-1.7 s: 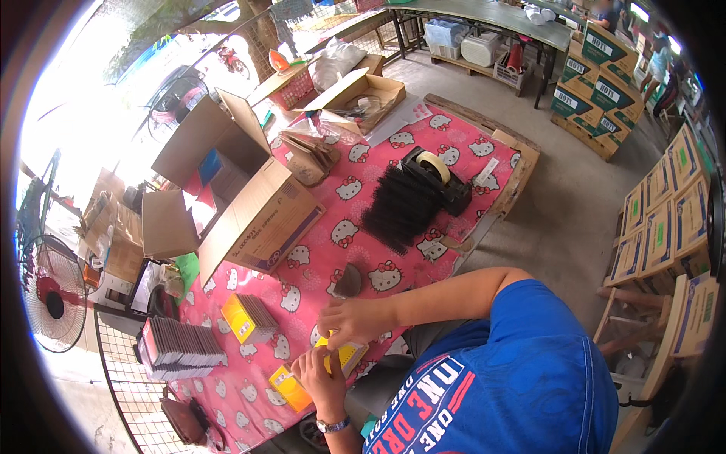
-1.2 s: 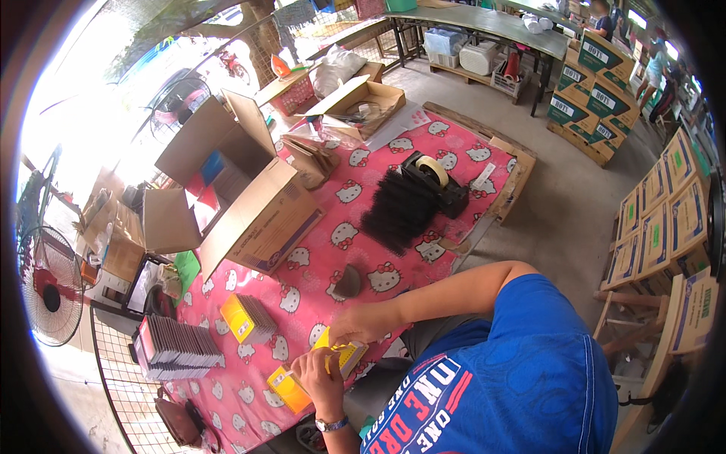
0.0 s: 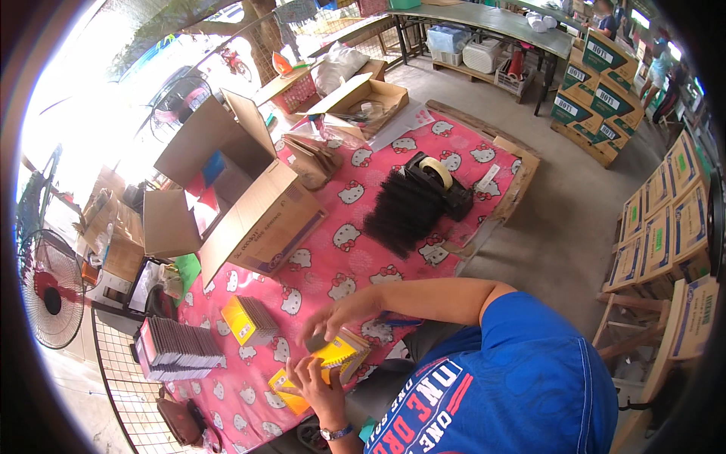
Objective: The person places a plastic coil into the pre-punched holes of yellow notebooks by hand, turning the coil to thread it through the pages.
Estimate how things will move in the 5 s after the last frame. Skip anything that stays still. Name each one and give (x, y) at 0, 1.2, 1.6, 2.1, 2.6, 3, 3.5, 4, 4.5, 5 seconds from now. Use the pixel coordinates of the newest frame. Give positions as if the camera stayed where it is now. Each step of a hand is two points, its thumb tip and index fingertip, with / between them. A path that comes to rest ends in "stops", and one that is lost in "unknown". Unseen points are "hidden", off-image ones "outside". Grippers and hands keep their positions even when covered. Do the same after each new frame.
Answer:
dark rubber block: (316, 340) (311, 354) (311, 356) (349, 285) stops
blue-handled pliers: (397, 320) (397, 320) (397, 320) (379, 322) (308, 371) (283, 379) (357, 324) (364, 324) stops
yellow notebook: (322, 365) (327, 364) (333, 361) (323, 348) (325, 343) (324, 340) (271, 390) (285, 388) stops
yellow notebook: hidden hidden hidden (325, 365) (325, 365) (325, 365) (325, 365) (323, 354) (319, 358) (305, 360)
black plastic coil: (336, 363) (334, 355) (338, 352) (318, 340) (322, 335) (321, 336) (276, 389) hidden hidden hidden
black plastic coil: hidden hidden hidden hidden hidden hidden hidden (385, 227) (362, 247) (344, 334)
left hand: (336, 366)/(323, 362) (323, 369)/(310, 366) (324, 368)/(314, 365) (309, 365)/(306, 362) (316, 363)/(312, 358) (318, 367)/(311, 358) (258, 398)/(259, 392) (337, 364)/(325, 356) (355, 368)/(349, 353) (331, 359)/(325, 348)
right hand: (328, 342)/(305, 341) (327, 358)/(310, 360) (325, 358)/(311, 362) (385, 327)/(367, 302) (352, 365)/(331, 343) (341, 377)/(321, 362) (394, 318)/(385, 302) (394, 239)/(395, 234) (371, 251)/(359, 244) (354, 331)/(340, 332)

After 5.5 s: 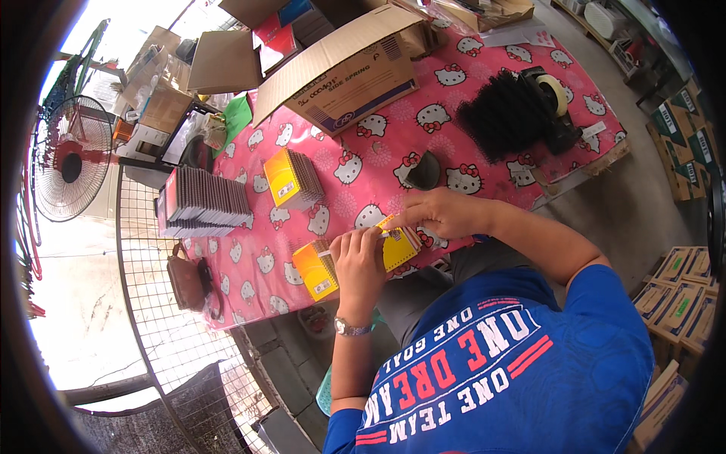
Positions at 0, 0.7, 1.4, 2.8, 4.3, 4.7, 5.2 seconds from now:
dark rubber block: (424, 170) (417, 177) (404, 231) (436, 172) stops
blue-handled pliers: (480, 237) (480, 237) (480, 237) (480, 237) (382, 262) (424, 225) (475, 216)
yellow notebook: (363, 242) (366, 242) (376, 250) (381, 229) (368, 219) (313, 253) (315, 268)
black plastic coil: (394, 233) (392, 238) (393, 248) (378, 221) (358, 213) (292, 253) hidden
left hand: (379, 242)/(377, 230) (383, 246)/(380, 234) (392, 252)/(373, 238) (359, 249)/(354, 246) (349, 254)/(346, 247) (308, 278)/(307, 271) (315, 280)/(303, 277)
right hand: (416, 225)/(392, 227) (416, 188)/(412, 165) (407, 238)/(381, 238) (426, 172)/(424, 140) (387, 275)/(370, 249) (422, 243)/(415, 215) (477, 137)/(482, 132)

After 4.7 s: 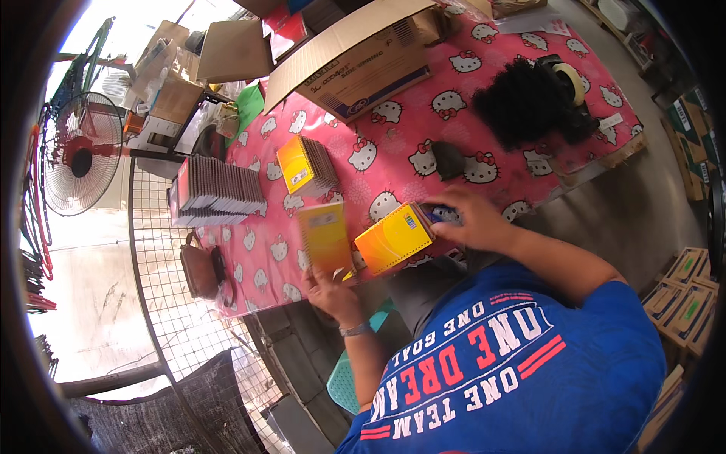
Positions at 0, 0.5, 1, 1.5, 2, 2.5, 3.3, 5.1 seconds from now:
dark rubber block: (448, 159) (448, 159) (448, 159) (448, 159) (448, 159) (405, 195) (410, 204) (452, 143)
blue-handled pliers: (438, 215) (492, 206) (492, 206) (492, 206) (492, 206) (492, 206) (492, 206) (396, 260)
yellow notebook: (326, 241) (328, 255) stops
yellow notebook: (392, 239) (392, 239) (393, 227) (383, 223) (395, 222) (379, 234) (398, 232) (393, 215)
black plastic coil: hidden (500, 114) (464, 153) (407, 213) (409, 222) (405, 233) (398, 231) (384, 206)
left hand: (320, 266)/(319, 259) (328, 267)/(315, 265) (396, 254)/(397, 238) (388, 227)/(384, 220) (399, 228)/(393, 215) (380, 237)/(372, 225) (397, 235)/(378, 225) (366, 239)/(359, 228)
right hand: (437, 232)/(429, 203) (493, 124)/(498, 120) (463, 144)/(449, 128) (413, 218)/(400, 212) (410, 233)/(398, 206) (422, 221)/(400, 202) (421, 226)/(409, 215) (397, 268)/(386, 240)

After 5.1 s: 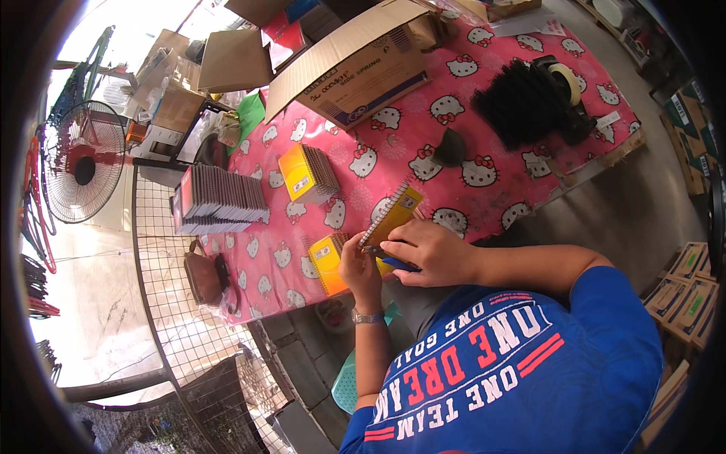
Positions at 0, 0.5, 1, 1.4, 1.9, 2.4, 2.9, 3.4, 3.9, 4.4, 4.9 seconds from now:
blue-handled pliers: (394, 261) (423, 233) (504, 188) (502, 194) stops
yellow notebook: (391, 219) (353, 236) (334, 266) stops
yellow notebook: hidden (389, 244) (389, 244) (386, 240) (384, 239) (381, 241) (372, 243) (369, 233) (397, 239) (387, 241) (394, 237)
black plastic coil: (385, 212) (353, 231) hidden hidden hidden hidden hidden hidden hidden hidden hidden
black plastic coil: hidden hidden hidden hidden hidden hidden hidden hidden hidden (480, 106) (423, 201)
left hand: (368, 245)/(361, 234) (323, 262)/(319, 249) (327, 239)/(320, 228) (380, 227)/(385, 220) (380, 222)/(389, 217) (378, 226)/(387, 209) (361, 228)/(369, 199) (346, 244)/(351, 224) (413, 258)/(405, 241) (389, 246)/(385, 233) (408, 231)/(393, 235)
right hand: (399, 272)/(387, 245) (419, 258)/(407, 231) (463, 226)/(447, 199) (431, 240)/(403, 213) (428, 235)/(399, 211) (424, 234)/(407, 209) (415, 221)/(413, 206) (394, 237)/(401, 202) (430, 165)/(442, 141) (482, 120)/(482, 116) (439, 201)/(420, 190)

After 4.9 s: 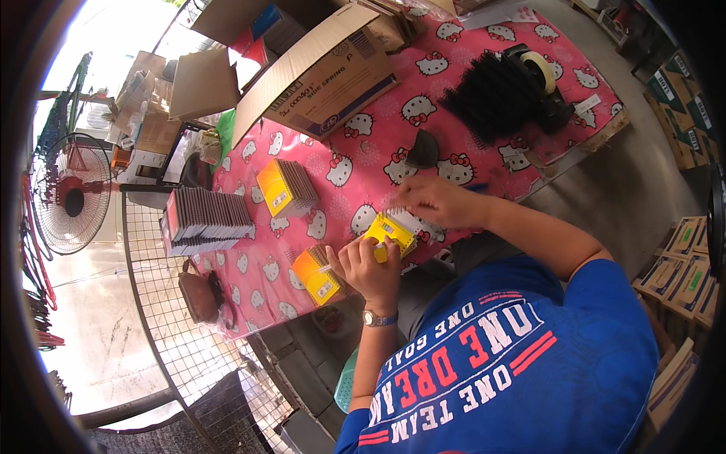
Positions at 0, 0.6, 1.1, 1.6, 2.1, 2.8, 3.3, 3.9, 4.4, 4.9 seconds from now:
dark rubber block: (422, 150) (422, 150) (422, 150) (422, 150) (422, 150) (383, 233) (377, 240) (360, 245) (405, 156) (421, 159)
blue-handled pliers: (476, 188) (476, 188) (476, 188) (476, 188) (476, 188) (476, 188) (476, 188) (476, 188) (476, 188) (459, 195)
yellow notebook: (372, 245) (360, 252) (360, 249) (363, 247) (369, 246) (377, 245) (375, 252) (381, 242) (375, 223) (376, 220)
black plastic coil: (399, 205) (396, 181) (389, 229) (394, 231) (400, 241) (394, 246) (392, 248) (385, 248) (376, 231) (375, 229)
left hand: (388, 237)/(372, 242) (384, 248)/(371, 237) (376, 248)/(372, 239) (380, 247)/(375, 236) (387, 253)/(378, 239) (383, 257)/(365, 247) (371, 260)/(353, 253) (365, 259)/(350, 249) (357, 252)/(348, 248) (357, 254)/(348, 249)
right hand: (416, 204)/(395, 194) (406, 180)/(397, 177) (403, 225)/(389, 224) (408, 236)/(393, 233) (396, 226)/(380, 211) (401, 234)/(387, 235) (394, 241)/(378, 238) (384, 237)/(372, 236) (412, 181)/(402, 165) (457, 217)/(453, 184)

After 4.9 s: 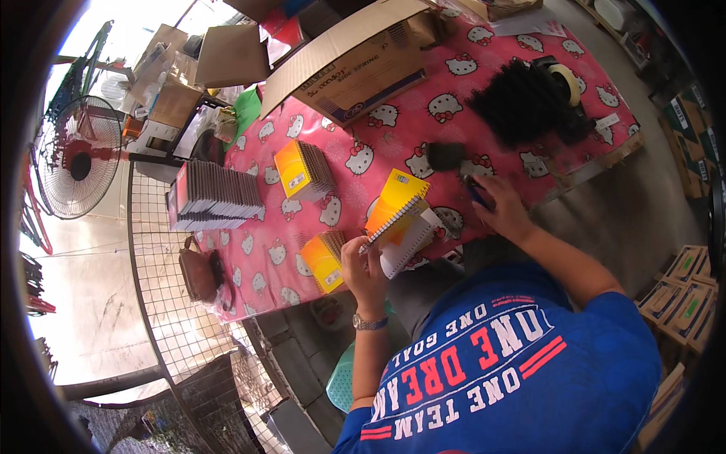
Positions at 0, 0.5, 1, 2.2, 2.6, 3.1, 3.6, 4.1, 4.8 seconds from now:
blue-handled pliers: (479, 194) (390, 266) (410, 258) (481, 183) stops
yellow notebook: (395, 211) (392, 210) (394, 213) (324, 262) stops
yellow notebook: (406, 247) (406, 247) (406, 247) (379, 244) (390, 239) stops
black plastic coil: hidden hidden hidden hidden hidden hidden (479, 100) (432, 179) (422, 235)
left hand: (372, 243)/(363, 237) (368, 249)/(365, 240) (369, 248)/(365, 239) (378, 263)/(350, 245) (377, 264)/(350, 255) (397, 251)/(394, 232) (413, 239)/(398, 242) (407, 252)/(397, 240) (408, 253)/(400, 241)
right hand: (473, 216)/(472, 183) (406, 274)/(385, 247) (420, 264)/(405, 241) (400, 238)/(379, 228) (405, 248)/(386, 214) (415, 220)/(406, 209) (480, 115)/(478, 111) (445, 180)/(433, 171) (424, 239)/(411, 229)

